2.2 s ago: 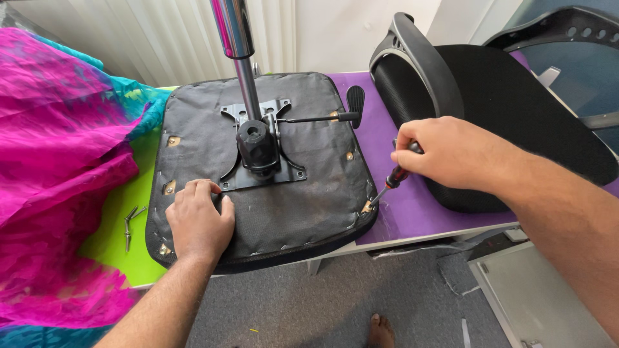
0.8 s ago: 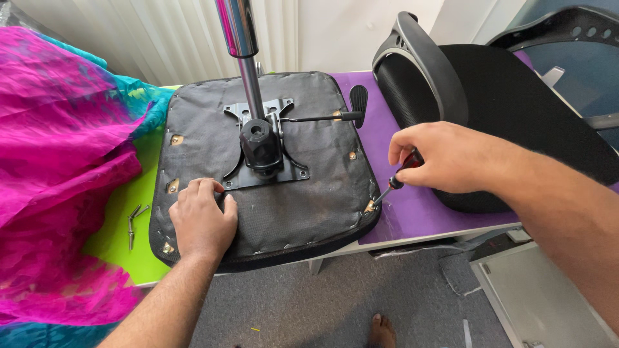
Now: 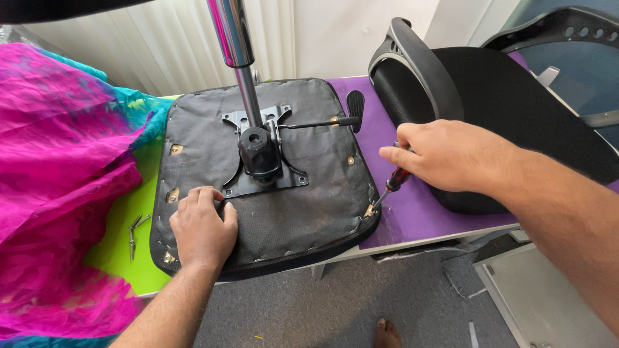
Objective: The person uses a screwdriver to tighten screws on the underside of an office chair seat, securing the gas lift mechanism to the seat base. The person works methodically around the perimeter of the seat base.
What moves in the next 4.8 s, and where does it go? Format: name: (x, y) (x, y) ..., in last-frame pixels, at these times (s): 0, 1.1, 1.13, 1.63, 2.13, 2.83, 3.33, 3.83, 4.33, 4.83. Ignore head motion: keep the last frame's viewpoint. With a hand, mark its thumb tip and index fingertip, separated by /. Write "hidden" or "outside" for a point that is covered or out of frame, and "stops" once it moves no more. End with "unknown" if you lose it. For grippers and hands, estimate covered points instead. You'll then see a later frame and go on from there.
right hand: (390, 156)/(412, 158) (392, 161)/(411, 162) (390, 163)/(410, 162) (392, 165)/(411, 161) (383, 169)/(406, 160) (394, 177)/(401, 162) (378, 172)/(391, 156) (385, 163)/(394, 151) (388, 162)/(400, 156) (390, 170)/(400, 159)

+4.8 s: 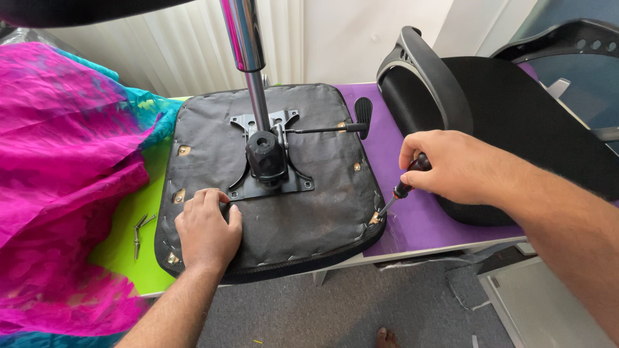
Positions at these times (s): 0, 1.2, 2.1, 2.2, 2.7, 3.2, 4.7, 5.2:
right hand: (397, 180)/(408, 168) (390, 174)/(408, 159) (398, 179)/(401, 165) (397, 175)/(399, 157) (393, 185)/(399, 165) (392, 186)/(399, 171) (393, 180)/(405, 172) (397, 174)/(415, 169)

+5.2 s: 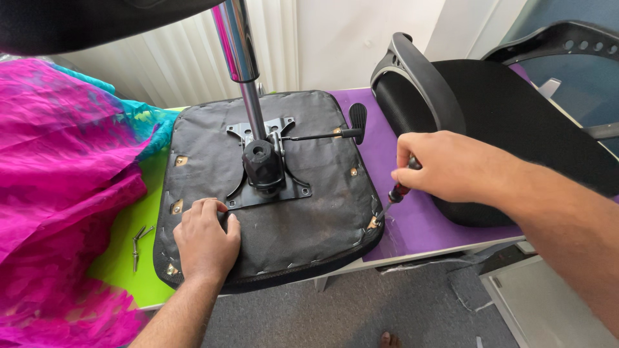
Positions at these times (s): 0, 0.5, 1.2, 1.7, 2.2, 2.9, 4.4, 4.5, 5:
right hand: (393, 178)/(410, 172) (389, 180)/(405, 174) (395, 188)/(408, 175) (396, 187)/(408, 176) (398, 187)/(401, 166) (391, 179)/(407, 171) (391, 186)/(392, 164) (388, 179)/(397, 167) (391, 177)/(397, 162)

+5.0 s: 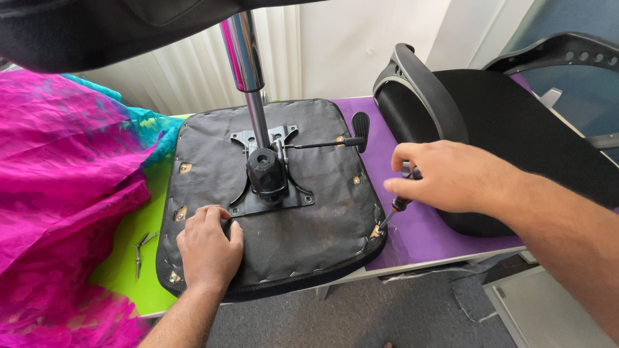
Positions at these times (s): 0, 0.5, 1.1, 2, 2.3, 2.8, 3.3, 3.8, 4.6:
right hand: (394, 187)/(400, 172) (393, 191)/(398, 174) (390, 185)/(408, 180) (395, 193)/(398, 171) (396, 179)/(408, 176) (397, 179)/(407, 170) (392, 183)/(402, 175) (395, 172)/(412, 172) (394, 199)/(395, 179)

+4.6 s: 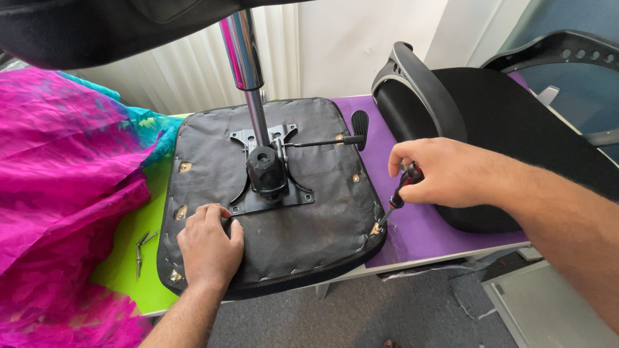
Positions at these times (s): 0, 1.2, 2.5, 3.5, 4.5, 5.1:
right hand: (394, 196)/(395, 176) (386, 188)/(404, 185) (392, 191)/(403, 179) (405, 190)/(414, 180) (400, 181)/(412, 179) (403, 192)/(409, 180)

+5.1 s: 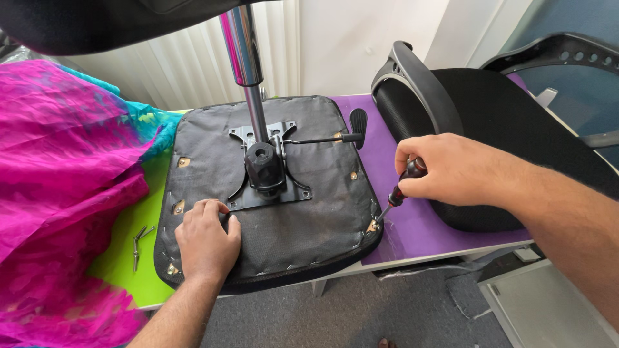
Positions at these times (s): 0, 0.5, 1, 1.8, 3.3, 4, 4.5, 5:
right hand: (400, 188)/(406, 177) (398, 193)/(401, 176) (397, 190)/(405, 175) (391, 177)/(408, 166) (394, 176)/(409, 174) (399, 186)/(407, 175) (399, 190)/(402, 175) (393, 183)/(412, 176)

